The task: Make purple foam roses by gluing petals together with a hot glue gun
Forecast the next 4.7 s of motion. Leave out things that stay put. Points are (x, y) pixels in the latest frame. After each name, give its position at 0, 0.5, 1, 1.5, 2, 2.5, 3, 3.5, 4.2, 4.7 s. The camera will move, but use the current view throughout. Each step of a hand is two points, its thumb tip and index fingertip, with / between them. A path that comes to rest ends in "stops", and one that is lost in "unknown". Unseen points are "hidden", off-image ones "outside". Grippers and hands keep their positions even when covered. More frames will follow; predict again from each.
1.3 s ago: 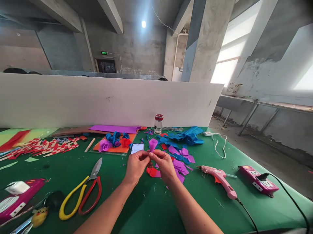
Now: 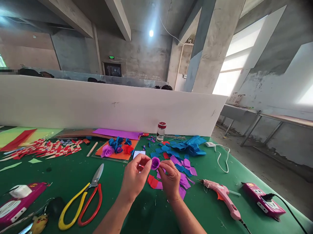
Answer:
left hand: (153, 161)/(152, 165) (151, 160)/(151, 166) (152, 160)/(151, 162) (152, 159)/(153, 164) (152, 159)/(152, 160) (151, 162)/(153, 160) (156, 161)/(155, 165) (149, 155)/(150, 160) (153, 162)/(150, 166) (154, 161)/(152, 164)

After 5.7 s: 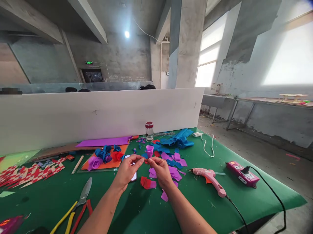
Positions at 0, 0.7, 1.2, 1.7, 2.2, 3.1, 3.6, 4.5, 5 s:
purple foam rose: (150, 151) (141, 158) (141, 157) (141, 158) (141, 156) (141, 157) (141, 157) (142, 156) (145, 159)
left hand: (145, 159)/(145, 160) (137, 161)/(138, 160) (139, 162)/(140, 161) (139, 162)/(141, 163) (143, 163)/(142, 163) (141, 164)/(146, 164) (142, 164)/(144, 163) (141, 166)/(147, 164) (138, 163)/(141, 156)
right hand: (148, 159)/(146, 163) (143, 166)/(143, 172) (143, 166)/(144, 172) (143, 166)/(143, 172) (145, 165)/(143, 170) (145, 165)/(142, 169) (145, 165)/(144, 168) (145, 166)/(143, 170) (146, 166)/(144, 171)

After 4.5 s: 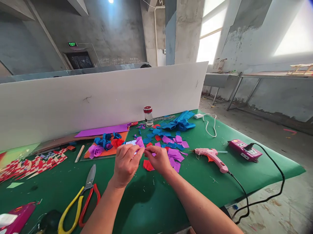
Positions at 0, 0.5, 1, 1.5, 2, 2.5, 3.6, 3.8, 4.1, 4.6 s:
purple foam rose: (140, 142) (144, 144) (140, 147) (143, 143) (143, 146) (140, 148) (142, 151) (141, 149) stops
left hand: (140, 152)/(145, 149) (136, 149)/(139, 141) (137, 151)/(138, 152) (132, 152)/(133, 149) (141, 153)/(144, 148) (140, 151)/(141, 150) (139, 151)/(142, 148) (140, 150)/(142, 148) (137, 149)/(138, 146) (137, 149)/(139, 147)
right hand: (144, 151)/(143, 155) (145, 151)/(144, 156) (143, 154)/(143, 159) (144, 152)/(143, 156) (144, 152)/(142, 152) (142, 153)/(140, 152) (148, 145)/(146, 153) (149, 144)/(148, 151) (148, 144)/(146, 148) (147, 146)/(144, 150)

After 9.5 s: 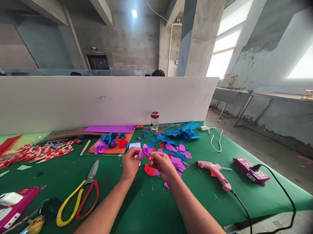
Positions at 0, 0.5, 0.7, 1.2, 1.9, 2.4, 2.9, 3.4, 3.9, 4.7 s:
right hand: (150, 153)/(149, 157) (150, 155)/(149, 158) (149, 156)/(148, 157) (153, 150)/(152, 153) (152, 151)/(151, 159) (149, 155)/(150, 159) (149, 156)/(150, 161) (156, 149)/(151, 156) (150, 153)/(153, 160) (153, 153)/(153, 158)

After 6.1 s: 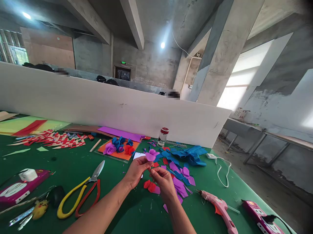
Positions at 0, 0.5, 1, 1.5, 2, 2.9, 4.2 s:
purple foam rose: (152, 155) (153, 157) (158, 161) (150, 174) outside outside outside
left hand: (154, 163)/(154, 162) (154, 163)/(153, 165) (158, 168)/(157, 169) (154, 187)/(151, 186) outside outside outside
right hand: (151, 170)/(150, 173) (159, 166)/(159, 163) (160, 168)/(162, 166) (152, 188)/(163, 179) outside outside outside

